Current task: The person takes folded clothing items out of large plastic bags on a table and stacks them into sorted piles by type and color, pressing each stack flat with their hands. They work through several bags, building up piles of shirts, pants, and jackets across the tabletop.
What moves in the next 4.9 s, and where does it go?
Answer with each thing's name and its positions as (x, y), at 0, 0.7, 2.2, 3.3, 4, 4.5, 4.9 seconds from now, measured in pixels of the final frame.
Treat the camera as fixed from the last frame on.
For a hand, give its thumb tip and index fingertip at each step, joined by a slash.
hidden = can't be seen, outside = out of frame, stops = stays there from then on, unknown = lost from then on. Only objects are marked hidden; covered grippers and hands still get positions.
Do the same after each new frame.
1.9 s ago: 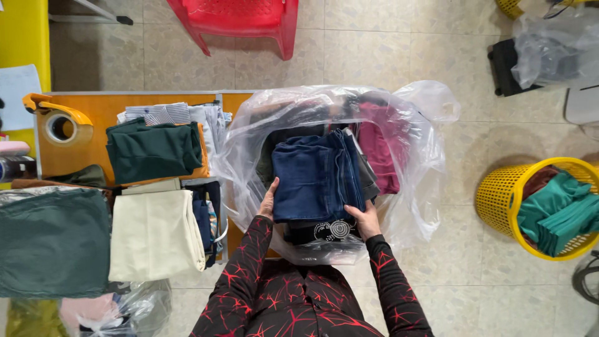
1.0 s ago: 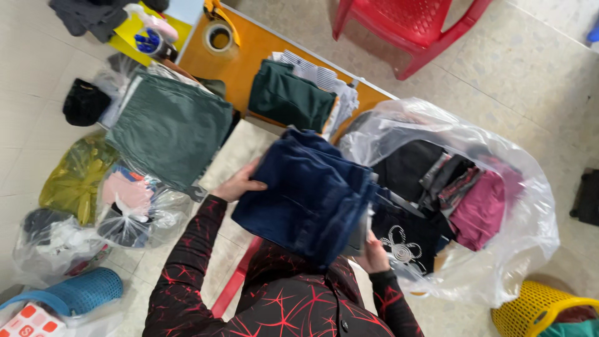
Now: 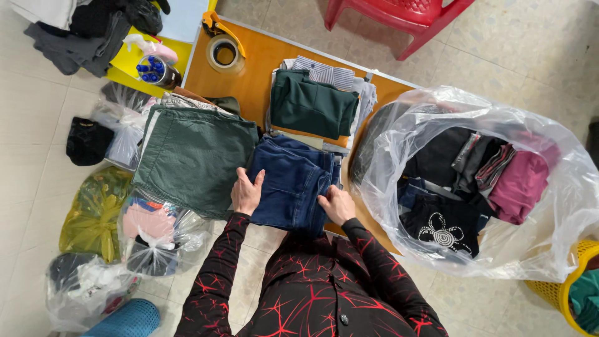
clothes stack with black flower-print top: (442, 222) (442, 222) (430, 219) (415, 219) (424, 220) (455, 248) (403, 229)
large clear plastic bag: (475, 183) (480, 189) (413, 174) (439, 176) (479, 183) stops
left hand: (263, 172)/(246, 173) (292, 182)/(279, 155) (382, 222)/(410, 211) (362, 254)/(368, 252) (339, 194)/(357, 191) (387, 218)/(383, 220) (352, 220)/(345, 196)
right hand: (319, 197)/(329, 197) (380, 207)/(383, 202) (390, 245)/(395, 227) (395, 219)/(410, 214) (412, 226)/(409, 222) (452, 268)/(455, 255) (407, 243)/(407, 222)

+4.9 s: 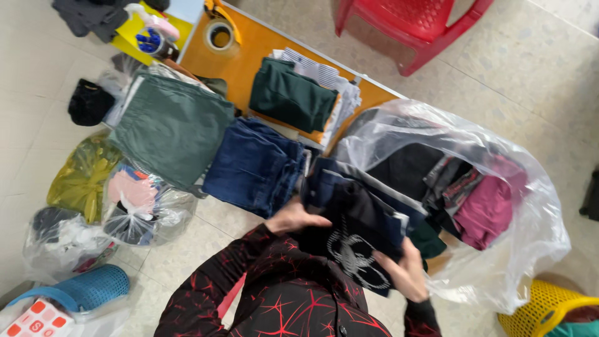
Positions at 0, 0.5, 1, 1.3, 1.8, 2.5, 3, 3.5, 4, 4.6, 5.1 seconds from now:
clothes stack with black flower-print top: (356, 227) (273, 178) (274, 179) (251, 172) stops
stack of folded dark green clothes: (428, 240) (428, 240) (428, 240) (428, 240) (428, 240) (408, 236) (397, 240) (396, 236) (400, 251) (454, 246) (445, 203)
large clear plastic bag: (451, 203) (451, 203) (451, 203) (461, 208) (430, 203) (445, 195) stops
left hand: (326, 222)/(326, 198) (246, 174)/(243, 159) (256, 179)/(248, 155) (266, 186)/(260, 158) (373, 232)/(375, 208) (358, 211)/(358, 183) (351, 235)/(359, 223) (352, 217)/(359, 195) (344, 254)/(372, 223) (389, 224)/(400, 215) (384, 182)/(396, 178)
right hand: (376, 254)/(380, 233) (310, 192)/(309, 185) (303, 196)/(304, 191) (333, 203)/(336, 196) (344, 264)/(354, 259) (377, 220)/(392, 203) (380, 244)/(380, 233) (376, 218)/(382, 203) (390, 266)/(391, 249) (444, 241)/(452, 220) (424, 242)/(464, 237)

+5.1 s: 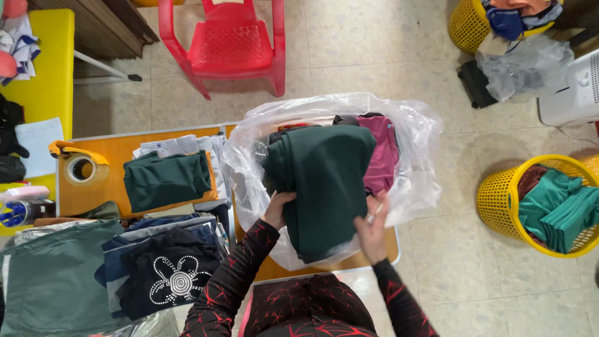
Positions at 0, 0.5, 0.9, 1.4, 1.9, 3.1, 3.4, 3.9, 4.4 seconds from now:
stack of folded dark green clothes: (321, 187) (321, 221) (278, 248) (232, 253) (79, 273) (68, 277) stops
large clear plastic bag: (335, 173) (335, 173) (335, 173) (335, 173) (335, 173) (335, 173) (342, 180) (323, 183) (322, 184)
left hand: (294, 195)/(302, 185) (267, 211)/(290, 215) (238, 250)/(244, 235) (205, 267)/(227, 257) (122, 304)/(127, 286) (135, 289)/(111, 291) (118, 250)/(96, 248) (309, 245)/(311, 232) (305, 248)/(307, 233)
right hand: (357, 219)/(381, 194) (329, 217)/(332, 196) (346, 239)/(331, 226) (290, 223)/(281, 217) (125, 218)/(123, 204) (255, 193)/(247, 176) (335, 234)/(337, 215) (322, 256)/(323, 238) (327, 252)/(328, 233)

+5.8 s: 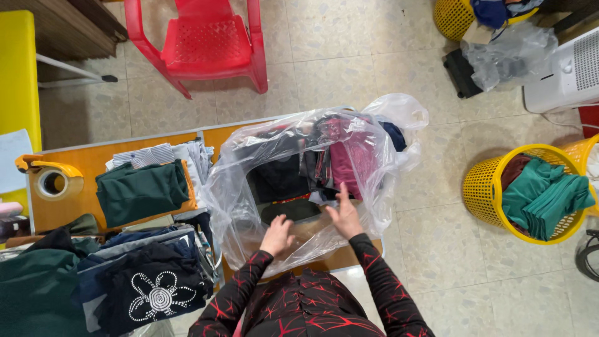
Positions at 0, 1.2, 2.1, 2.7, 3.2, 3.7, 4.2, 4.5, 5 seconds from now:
clothes stack with pink top: (351, 157) (347, 154) (340, 157) (324, 203) (247, 253) (130, 295) (122, 294) (134, 293) (134, 293)
left hand: (296, 235)/(293, 217) (326, 186)/(318, 173) (329, 180)/(337, 177) (302, 214)/(306, 205) (243, 256)/(246, 231) (150, 276)/(138, 255) (194, 267)/(178, 250) (204, 268)/(183, 245) (313, 236)/(322, 206)
right hand: (327, 208)/(344, 181) (333, 203)/(345, 163) (328, 198)/(335, 171) (345, 198)/(332, 189) (342, 190)/(304, 198) (222, 258)/(221, 238) (228, 270)/(228, 236) (245, 265)/(241, 232) (321, 230)/(328, 205)

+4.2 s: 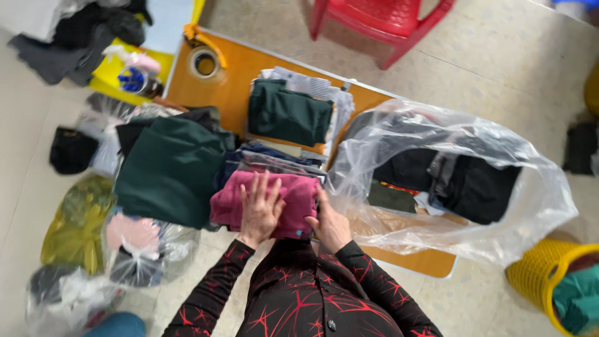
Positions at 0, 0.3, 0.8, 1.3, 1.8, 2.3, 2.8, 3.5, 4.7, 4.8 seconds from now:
stack of folded black and gray clothes: (479, 188) (479, 188) (479, 188) (462, 185) (458, 179) (464, 182) (451, 178) (416, 190) (274, 180) (215, 180)
left hand: (280, 201)/(276, 180) (289, 207)/(281, 178) (389, 230)/(416, 208) (387, 212)/(404, 185) (398, 186)/(391, 173) (417, 171)/(419, 174) (430, 182)/(415, 178) (359, 173)/(365, 179) (242, 196)/(240, 178) (198, 201)/(191, 186)
right hand: (306, 219)/(319, 190) (322, 222)/(335, 193) (394, 226)/(413, 209) (435, 196)/(427, 191) (450, 191)/(442, 184) (441, 195)/(432, 189) (428, 194)/(425, 194) (439, 195)/(423, 188) (344, 174)/(329, 155) (290, 164)/(278, 142)

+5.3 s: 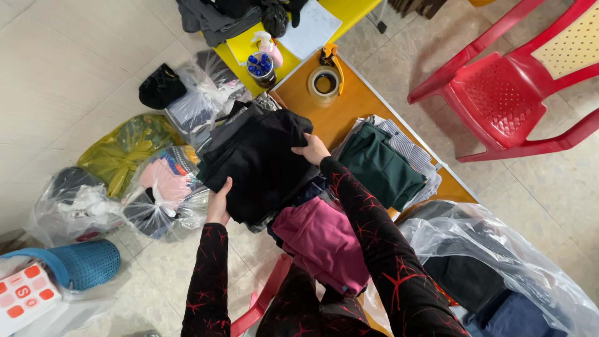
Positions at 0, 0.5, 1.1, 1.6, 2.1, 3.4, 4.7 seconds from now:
stack of folded navy clothes: (515, 319) (515, 319) (515, 319) (504, 321) (517, 319) (471, 327) (287, 188)
left hand: (229, 179)/(227, 173) (221, 176)/(177, 177) (410, 293)/(444, 276) (393, 304)/(420, 300) (438, 290)/(429, 286) (417, 280)/(413, 287) (247, 215)/(244, 193)
right hand: (287, 146)/(297, 130) (318, 168)/(321, 157) (408, 291)/(411, 284) (458, 306)/(443, 298) (475, 308)/(462, 302) outside/(444, 328) (333, 192)/(336, 156)

